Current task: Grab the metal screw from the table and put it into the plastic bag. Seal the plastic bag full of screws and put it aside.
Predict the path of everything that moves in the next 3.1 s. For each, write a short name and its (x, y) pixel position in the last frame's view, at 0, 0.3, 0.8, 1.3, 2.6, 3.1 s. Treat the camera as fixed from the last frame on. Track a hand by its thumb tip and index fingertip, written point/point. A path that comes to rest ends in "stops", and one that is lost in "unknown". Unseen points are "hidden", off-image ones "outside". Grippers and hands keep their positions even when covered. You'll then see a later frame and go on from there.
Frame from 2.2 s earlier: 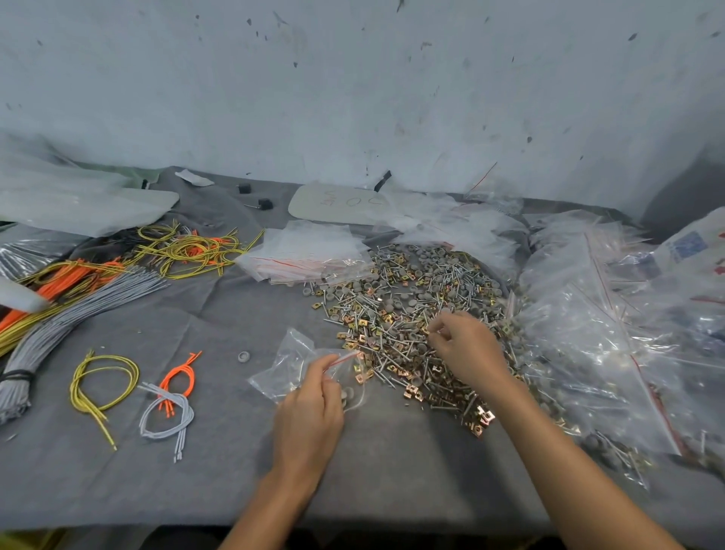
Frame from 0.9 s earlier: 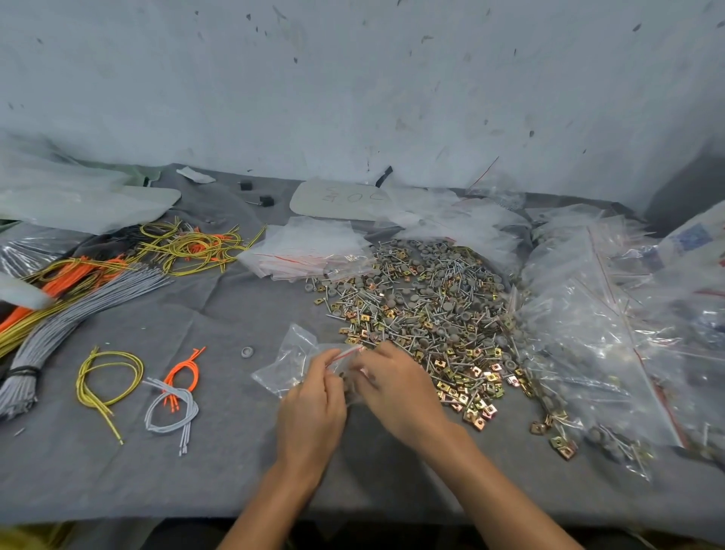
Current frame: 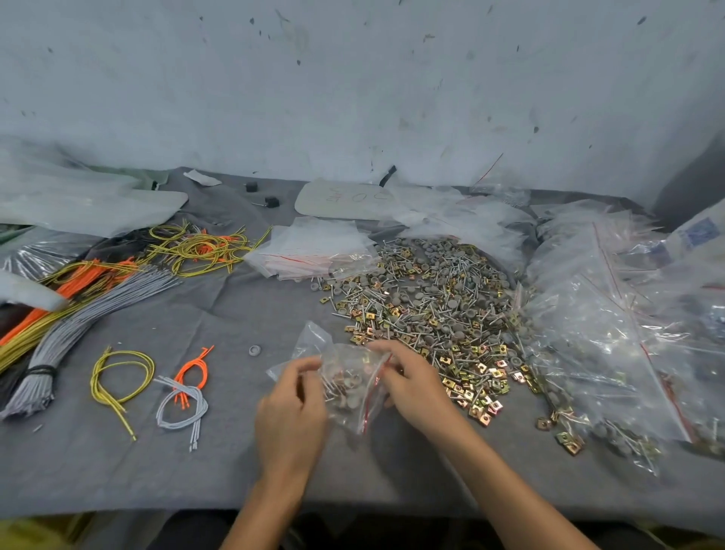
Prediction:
clear zip bag with red seal: (338, 376) (332, 380) (342, 343) (375, 351) (382, 387) (391, 384)
left hand: (309, 372)/(319, 360) (358, 455)/(351, 431) (301, 323)/(305, 316) (324, 308)/(324, 310) (353, 329)/(351, 324) (358, 334)/(366, 331)
right hand: (381, 364)/(361, 346) (389, 372)/(363, 359) (383, 328)/(371, 307) (413, 285)/(409, 286) (425, 328)/(424, 326) (482, 347)/(478, 348)

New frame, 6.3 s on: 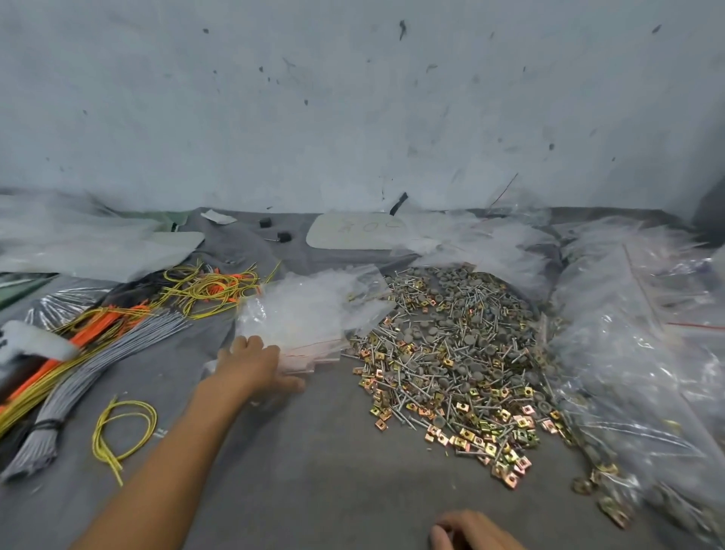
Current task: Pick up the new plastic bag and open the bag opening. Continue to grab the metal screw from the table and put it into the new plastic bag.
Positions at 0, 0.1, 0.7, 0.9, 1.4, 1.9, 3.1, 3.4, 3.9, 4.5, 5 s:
clear zip bag with red seal: hidden hidden (388, 317) (404, 389) (412, 447) (389, 402) (352, 414) (327, 411) (318, 432) (313, 444) (314, 448)

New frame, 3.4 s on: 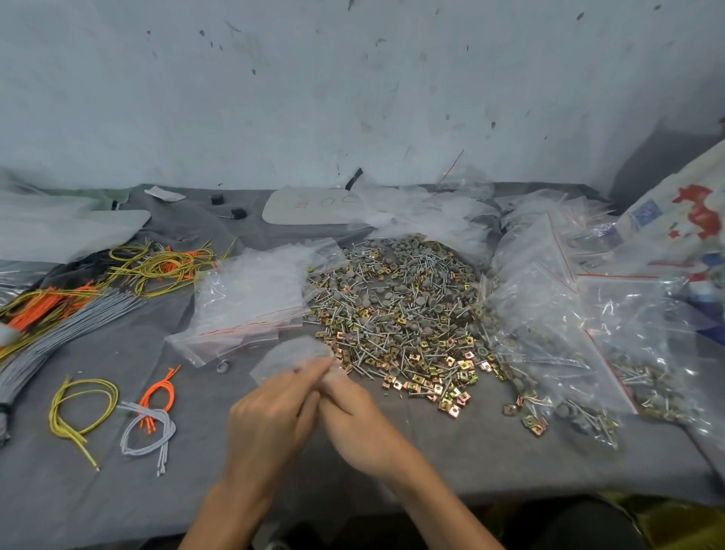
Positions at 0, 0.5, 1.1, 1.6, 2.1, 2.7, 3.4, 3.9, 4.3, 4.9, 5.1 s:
clear zip bag with red seal: (292, 365) (285, 386) (281, 399) (281, 401) (282, 400) (284, 400) (282, 400) stops
left hand: (310, 387)/(324, 359) (324, 389)/(329, 378) (309, 392)/(316, 372) (304, 398)/(315, 372) (302, 396)/(313, 371) (304, 398)/(317, 374) (305, 399)/(317, 373) (301, 399)/(315, 372) (301, 400)/(316, 372) (299, 397)/(314, 370) (295, 397)/(311, 370)
right hand: (319, 396)/(295, 383) (322, 423)/(311, 414) (359, 363)/(361, 361) (370, 364)/(373, 367) (327, 397)/(331, 392) (375, 374)/(383, 379) (327, 405)/(322, 404) (378, 370)/(379, 373) (379, 372)/(381, 373) (315, 386)/(321, 393) (336, 375)/(338, 387)

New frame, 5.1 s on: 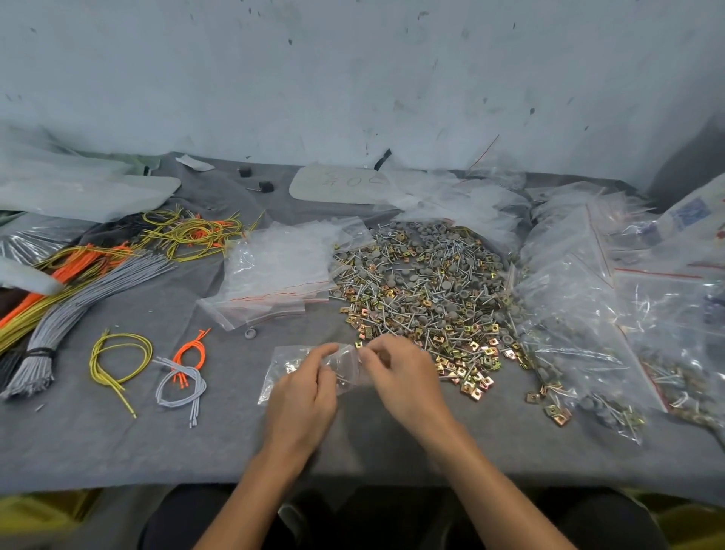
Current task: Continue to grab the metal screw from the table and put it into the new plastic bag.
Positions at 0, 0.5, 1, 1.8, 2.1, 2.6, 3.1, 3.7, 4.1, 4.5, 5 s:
right hand: (363, 347)/(364, 360) (405, 349)/(404, 350) (350, 369)/(350, 370) (338, 367)/(340, 369) (355, 360)/(355, 360) (406, 332)/(412, 337) (393, 333)/(395, 325) (386, 353)/(383, 350) (334, 383)/(331, 376) (381, 358)/(379, 355) (353, 383)/(348, 383)

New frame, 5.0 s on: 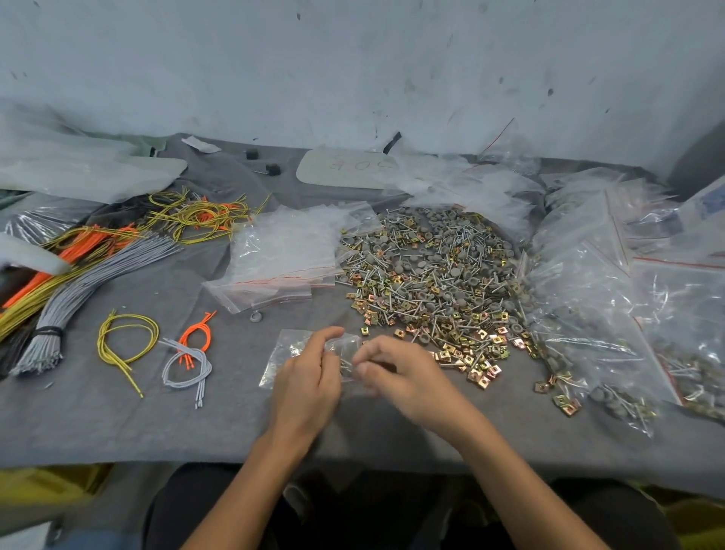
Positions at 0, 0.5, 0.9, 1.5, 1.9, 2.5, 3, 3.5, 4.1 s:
right hand: (358, 368)/(353, 369) (380, 355)/(372, 351) (413, 360)/(412, 352) (368, 356)/(375, 366) (336, 356)/(341, 365) (390, 328)/(393, 333) (340, 351)/(344, 353) (426, 365)/(431, 365) (411, 363)/(412, 364)

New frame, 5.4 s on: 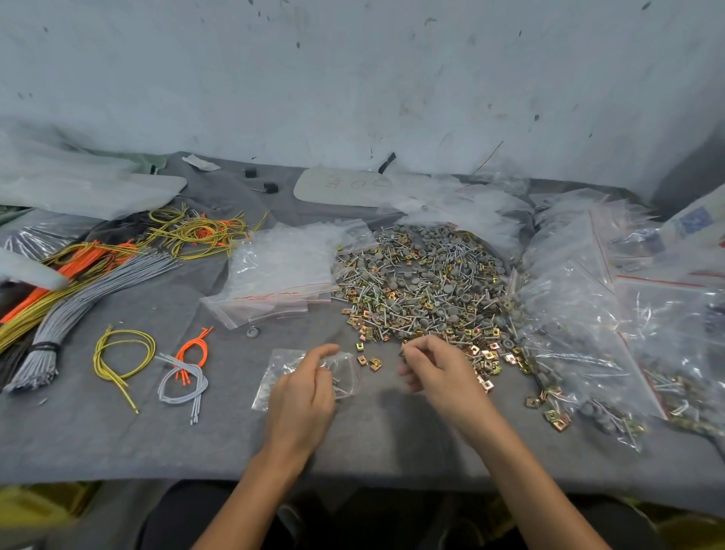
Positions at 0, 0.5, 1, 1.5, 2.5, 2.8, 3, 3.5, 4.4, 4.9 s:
right hand: (410, 351)/(401, 357) (341, 375)/(337, 364) (337, 378)/(333, 372) (428, 358)/(421, 357) (340, 379)/(345, 383) (336, 373)/(346, 379) (374, 361)/(399, 386) (442, 353)/(450, 365) (418, 361)/(418, 345) (346, 367)/(340, 359)

